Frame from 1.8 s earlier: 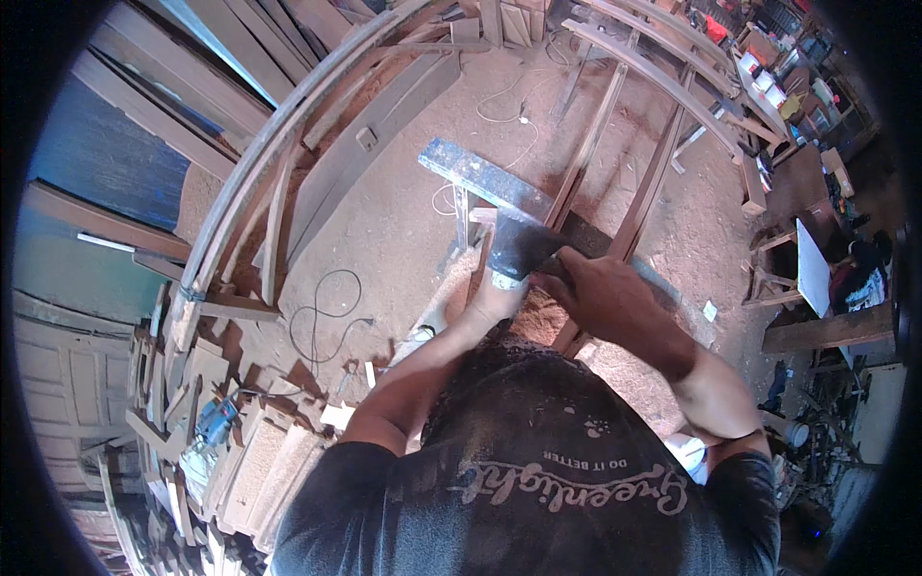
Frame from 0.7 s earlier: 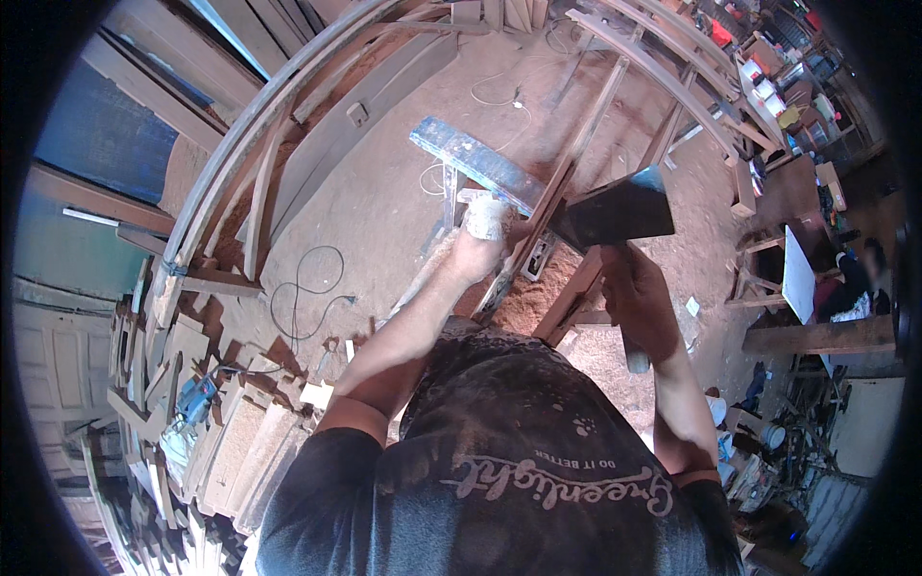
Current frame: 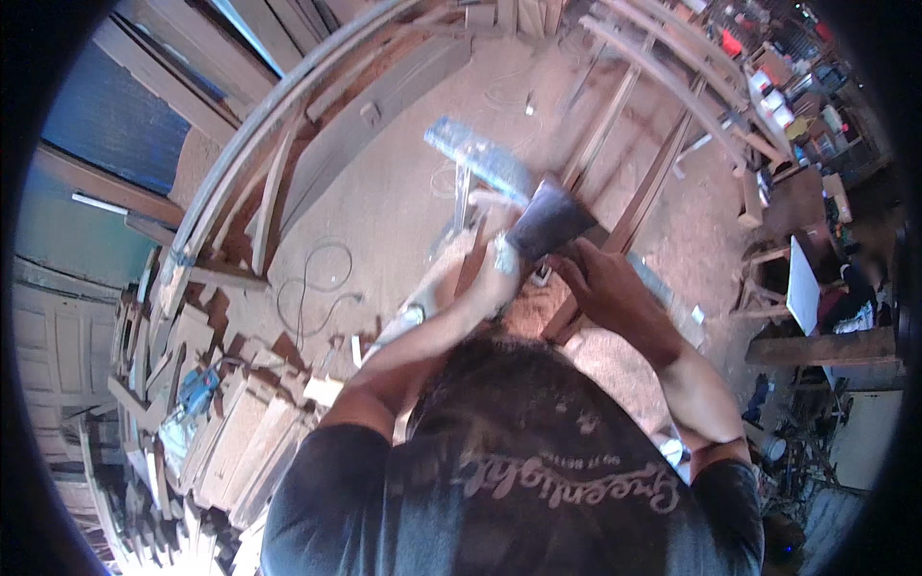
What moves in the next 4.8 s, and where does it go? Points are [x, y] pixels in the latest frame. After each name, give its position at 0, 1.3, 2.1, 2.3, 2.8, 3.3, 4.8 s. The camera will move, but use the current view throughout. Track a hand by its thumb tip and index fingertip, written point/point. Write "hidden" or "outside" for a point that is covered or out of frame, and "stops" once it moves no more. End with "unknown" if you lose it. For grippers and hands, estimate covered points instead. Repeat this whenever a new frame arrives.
steel hatchet with wooden handle: [550, 223] [650, 212] [626, 215] [665, 245] [655, 210] [551, 275] [589, 251]
chisel with frayed white handle end: [504, 256] [510, 262] [525, 244] [519, 281] [507, 237] [517, 291] [523, 257]
left hand: [540, 239]/[545, 219] [532, 258]/[533, 259] [549, 253]/[552, 242] [540, 280]/[543, 275] [536, 256]/[531, 243] [546, 285]/[551, 271] [545, 264]/[543, 236]
right hand: [560, 264]/[574, 258] [614, 263]/[604, 253] [614, 259]/[605, 254] [610, 284]/[604, 269] [631, 259]/[617, 254] [569, 302]/[580, 290] [585, 291]/[588, 287]

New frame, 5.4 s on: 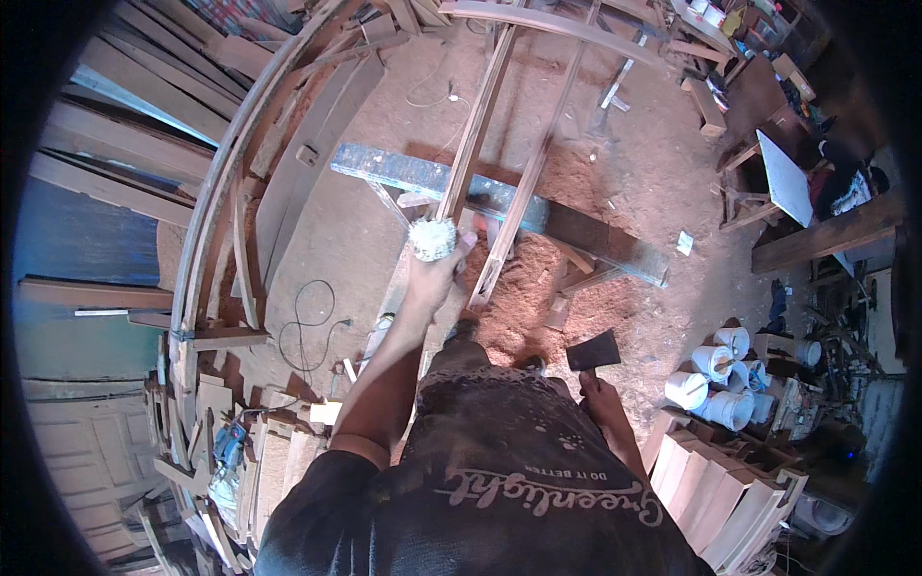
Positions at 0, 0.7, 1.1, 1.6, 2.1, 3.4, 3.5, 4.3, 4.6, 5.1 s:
steel hatchet with wooden handle: [592, 353] [590, 345] [581, 366] [604, 409] [608, 393] [584, 361] [586, 358] [372, 225] [404, 208] [468, 139]
chisel with frayed white handle end: [432, 239] [561, 321] [491, 192] stops
chisel with round white handle end: hidden [387, 352] [387, 352] [387, 352] [389, 345] [363, 254] [367, 253] [374, 278] [391, 263] [367, 226]
left hand: [468, 238]/[458, 248] [549, 332]/[548, 305] [515, 212]/[524, 183] [472, 373]/[466, 355] [423, 354]/[410, 338] [399, 239]/[397, 248] [401, 238]/[399, 249] [408, 255]/[400, 247] [425, 251]/[416, 242] [402, 224]/[397, 214]
right hand: [583, 371]/[582, 389] [584, 374]/[591, 383] [574, 388]/[586, 400] [584, 407]/[599, 420] [605, 409]/[618, 423] [579, 381]/[588, 390] [581, 380]/[590, 389] [414, 261]/[433, 244] [409, 270]/[417, 245] [470, 199]/[478, 222]

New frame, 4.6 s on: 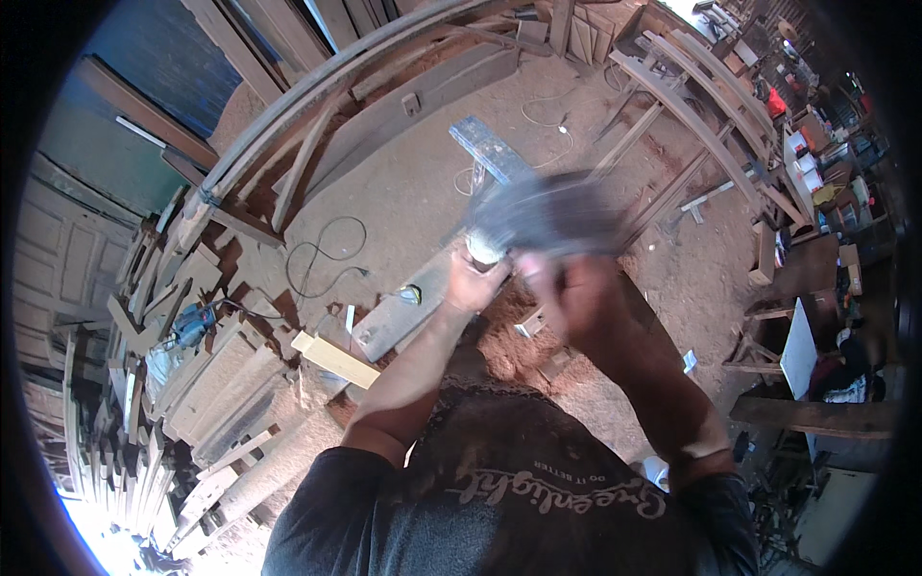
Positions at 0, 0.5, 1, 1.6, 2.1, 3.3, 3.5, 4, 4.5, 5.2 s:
steel hatchet with wooden handle: [547, 216] [643, 199] [648, 192] [557, 216] [680, 315] [624, 287] [740, 333] [682, 310] [625, 285] [660, 365]
chisel with round white handle end: [483, 252] [489, 208] [481, 251] [502, 241] [575, 215] [577, 299] [583, 283] [583, 269] [569, 277] [582, 246]
left hand: [514, 257]/[509, 245] [519, 225]/[515, 213] [514, 238]/[504, 239] [527, 241]/[523, 225] [596, 223]/[591, 227] [612, 305]/[612, 275] [605, 288]/[594, 270] [601, 278]/[600, 263] [589, 282]/[583, 271] [605, 261]/[595, 260]
right hand: [526, 270]/[537, 252] [623, 245]/[609, 264] [615, 270]/[614, 262] [561, 263]/[575, 262] [658, 350]/[646, 346] [631, 337]/[641, 327] [667, 339]/[689, 316] [644, 322]/[649, 310] [617, 328]/[621, 318] [635, 385]/[626, 398]

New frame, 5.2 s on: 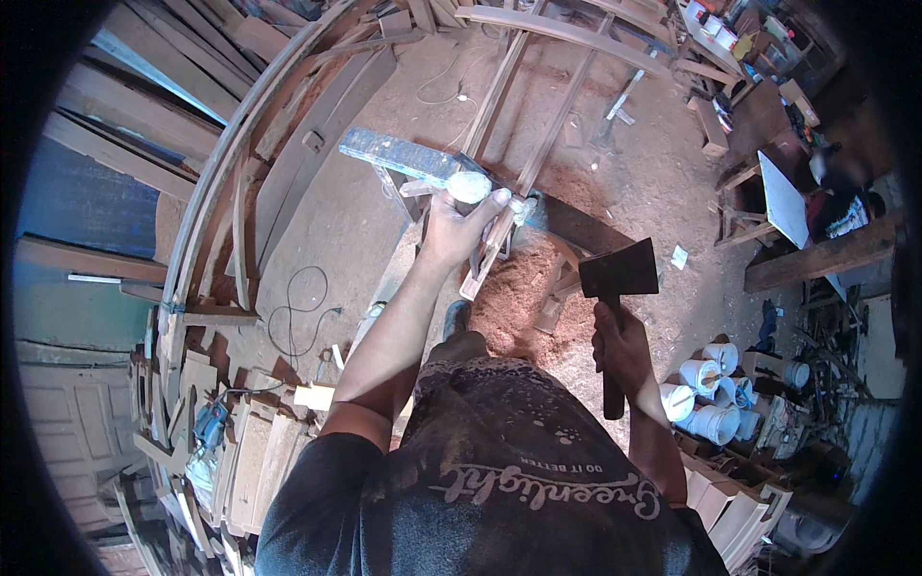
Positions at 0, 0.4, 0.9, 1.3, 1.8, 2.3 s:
steel hatchet with wooden handle: [618, 274] [617, 222] [625, 116] [599, 130] [525, 235] [621, 247]
chisel with round white handle end: [468, 192] [491, 234] [484, 232] [474, 252] [479, 253] [478, 187]
left hand: [503, 194]/[493, 198] [520, 235]/[510, 234] [514, 240]/[505, 232] [500, 254]/[491, 250] [510, 261]/[505, 241] [520, 187]/[509, 192]
right hand: [599, 305]/[598, 321] [602, 275]/[596, 270] [583, 199]/[585, 177] [565, 229]/[573, 202] [522, 275]/[530, 246] [602, 258]/[603, 275]

